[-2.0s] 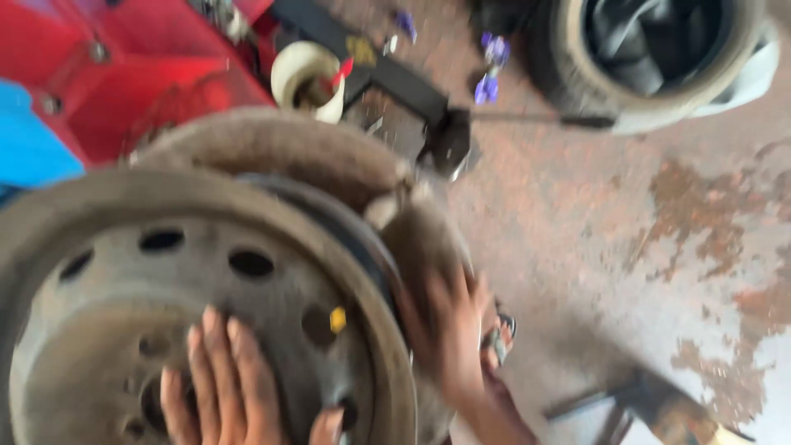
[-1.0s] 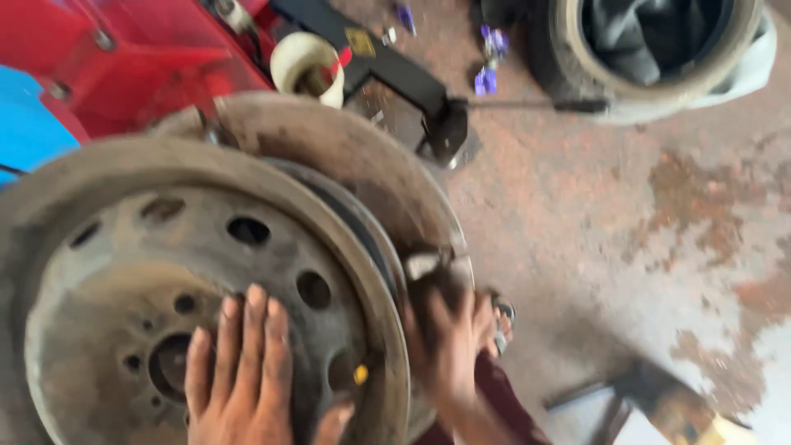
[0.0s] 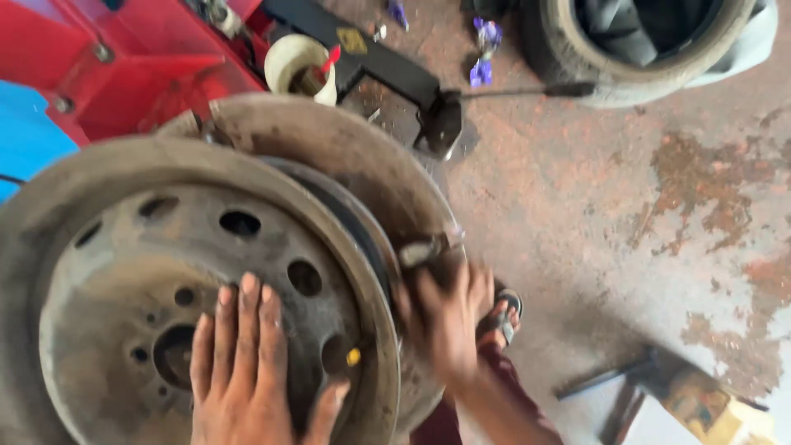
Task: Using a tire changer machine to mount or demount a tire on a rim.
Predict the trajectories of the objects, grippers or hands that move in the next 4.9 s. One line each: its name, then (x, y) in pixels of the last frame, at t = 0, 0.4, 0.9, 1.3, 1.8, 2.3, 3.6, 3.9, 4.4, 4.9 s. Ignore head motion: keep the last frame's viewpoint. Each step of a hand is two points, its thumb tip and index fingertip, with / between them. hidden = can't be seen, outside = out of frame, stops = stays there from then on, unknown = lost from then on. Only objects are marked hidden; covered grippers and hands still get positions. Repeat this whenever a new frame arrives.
steel wheel rim: (185, 319) (194, 319) (198, 316) (207, 326) (192, 316) (189, 309) (191, 301) (191, 296) (189, 295) (192, 306)
round metal tire changer turntable: (349, 161) (349, 161) (349, 161) (386, 163) (372, 162) (372, 148) stops
piece of sandpaper: (433, 272) (435, 296) (410, 186) (435, 223) (414, 204) (436, 271) (432, 230) (427, 205) (441, 259) (447, 278)
left hand: (340, 379)/(259, 295) (346, 378)/(270, 291) (351, 386)/(272, 297) (350, 387)/(280, 301) (347, 387)/(282, 301) (338, 393)/(296, 308) (352, 391)/(302, 309) (349, 389)/(296, 297) (346, 390)/(297, 300) (343, 389)/(297, 298)
right hand: (390, 273)/(401, 251) (402, 271)/(413, 250) (395, 239)/(412, 216) (392, 245)/(407, 223) (385, 233)/(402, 211) (400, 276)/(417, 247) (392, 242)/(406, 219) (386, 240)/(403, 210) (409, 276)/(424, 250) (404, 278)/(422, 257)

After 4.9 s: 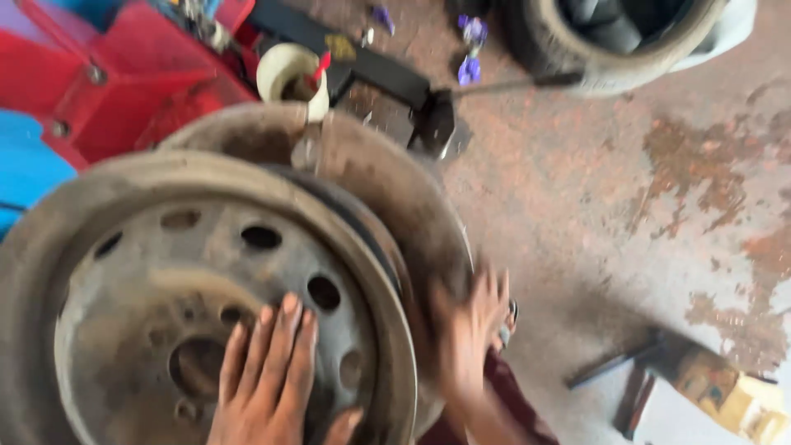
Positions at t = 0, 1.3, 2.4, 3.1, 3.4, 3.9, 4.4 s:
piece of sandpaper: (447, 284) (440, 282) (437, 254) (414, 208) (414, 211) (443, 269) (433, 218)
left hand: (352, 401)/(302, 316) (353, 411)/(299, 325) (337, 402)/(305, 335) (274, 406)/(282, 360) (272, 419)/(292, 370) (266, 418)/(290, 368) (277, 418)/(298, 367)
right hand: (405, 287)/(421, 266) (396, 253)/(407, 229) (402, 263)/(415, 237) (390, 248)/(404, 227) (389, 243)/(402, 224) (407, 281)/(422, 264) (407, 250)/(417, 231)

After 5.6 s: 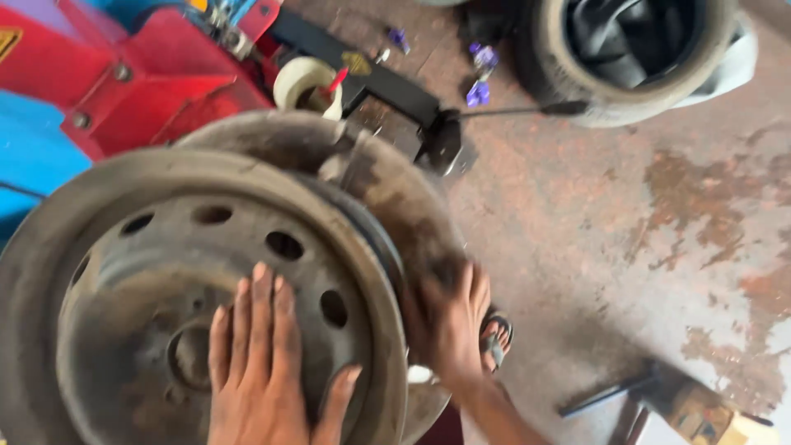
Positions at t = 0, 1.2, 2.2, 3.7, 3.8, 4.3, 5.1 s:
steel wheel rim: (200, 324) (215, 313) (204, 329) (214, 323) (221, 337) (197, 331) (201, 322)
round metal tire changer turntable: (368, 179) (380, 168) (361, 165) (381, 175) (378, 179) (365, 179) (369, 168)
piece of sandpaper: (438, 277) (432, 232) (416, 208) (440, 252) (420, 209) (435, 274) (417, 204)
left hand: (350, 361)/(268, 277) (352, 372)/(286, 289) (355, 386)/(272, 307) (354, 392)/(291, 304) (362, 352)/(280, 267) (355, 320)/(256, 247) (368, 337)/(279, 257)
right hand: (402, 273)/(409, 247) (402, 263)/(417, 247) (382, 250)/(392, 232) (402, 265)/(416, 253) (395, 253)/(408, 239) (391, 270)/(400, 259) (393, 247)/(406, 229)

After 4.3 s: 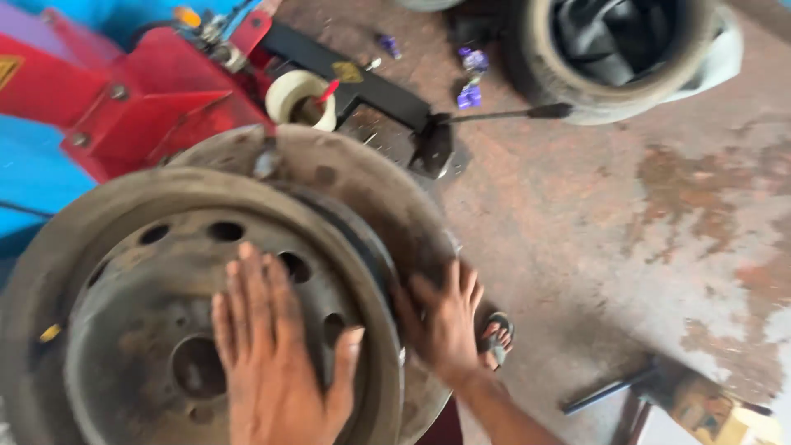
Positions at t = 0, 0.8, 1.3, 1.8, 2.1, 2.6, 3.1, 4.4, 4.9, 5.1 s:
steel wheel rim: (201, 334) (205, 326) (203, 325) (214, 323) (210, 324) (209, 320) (210, 316) (200, 315) (200, 323) (207, 320)
round metal tire changer turntable: (358, 188) (362, 178) (362, 178) (370, 177) (372, 179) (369, 180) (352, 167) stops
piece of sandpaper: (428, 277) (410, 211) (435, 267) (414, 213) (403, 212) (431, 263) (388, 183) (401, 206) (435, 293) (413, 215)
left hand: (350, 321)/(256, 254) (363, 337)/(278, 263) (361, 335)/(275, 259) (362, 345)/(282, 267) (368, 337)/(276, 260) (374, 364)/(298, 277) (372, 363)/(298, 276) (366, 363)/(296, 279) (364, 359)/(287, 276) (365, 366)/(281, 282)
right hand: (386, 275)/(395, 264) (387, 252)/(399, 235) (392, 271)/(406, 258) (383, 242)/(395, 228) (383, 248)/(393, 236) (393, 265)/(401, 246) (376, 229)/(384, 216) (386, 251)/(400, 230) (404, 274)/(413, 258) (395, 253)/(403, 235)

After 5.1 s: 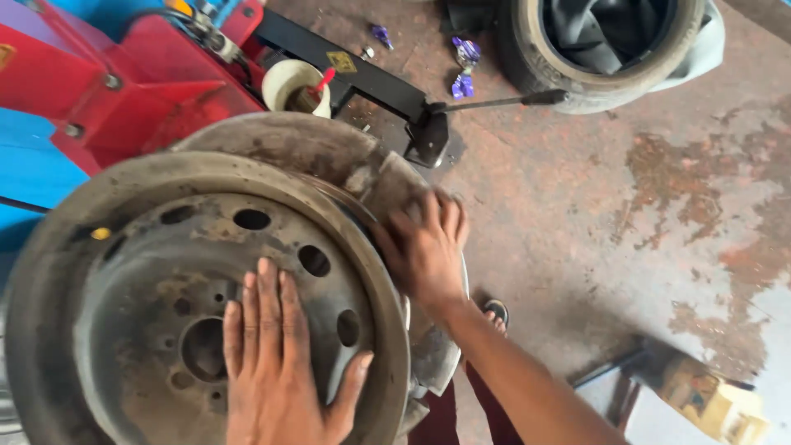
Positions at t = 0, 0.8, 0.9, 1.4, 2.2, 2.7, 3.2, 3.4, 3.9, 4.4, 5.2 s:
steel wheel rim: (208, 321) (207, 328) (207, 317) (195, 318) (198, 323) (193, 326) (171, 330) (162, 316) (174, 294) (172, 291) (166, 291)
round metal tire changer turntable: (361, 173) (357, 190) (357, 175) (344, 181) (344, 181) (344, 181) (312, 169) (302, 150) (307, 139) (277, 127) (274, 121)
piece of sandpaper: (408, 213) (433, 288) (414, 225) (415, 249) (428, 308) (412, 242) (411, 249) (381, 214) (379, 209) (368, 198) (349, 179)
left hand: (365, 361)/(279, 282) (356, 263)/(257, 205) (359, 271)/(263, 209) (360, 290)/(275, 222) (356, 292)/(271, 227) (354, 291)/(269, 229) (340, 311)/(230, 257) (317, 277)/(207, 230) (273, 207)/(165, 190) (306, 245)/(196, 218) (337, 318)/(257, 265)
right hand: (391, 251)/(399, 233) (394, 272)/(399, 254) (388, 258)/(395, 241) (384, 259)/(391, 241) (418, 311)/(418, 280) (389, 266)/(397, 243) (378, 259)/(384, 245) (358, 238)/(364, 225) (355, 226)/(360, 213) (344, 222)/(349, 212) (335, 206)/(338, 192)

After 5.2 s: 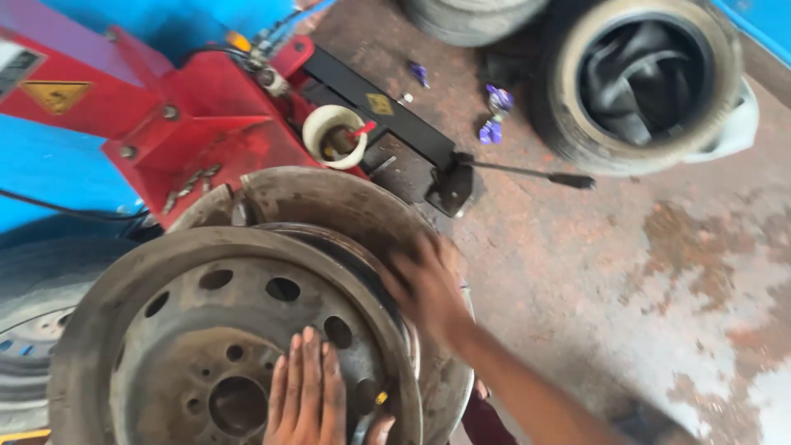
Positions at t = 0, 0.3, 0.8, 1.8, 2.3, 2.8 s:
steel wheel rim: (235, 365) (250, 349) (246, 338) (245, 340) (265, 348) (260, 424)
round metal tire changer turntable: (358, 216) (379, 215) (359, 197) (374, 209) (438, 238) (437, 306)
piece of sandpaper: (405, 257) (430, 280) (391, 226) (420, 272) (517, 354) (615, 438)
left hand: (387, 409)/(320, 347) (373, 387)/(285, 335) (344, 332)/(236, 322) (373, 388)/(287, 331) (377, 422)/(323, 336) outside/(362, 394)
right hand: (389, 282)/(393, 267) (392, 280)/(398, 265) (374, 257)/(377, 243) (396, 283)/(400, 270) (449, 427)/(455, 387) (598, 409)/(600, 398)

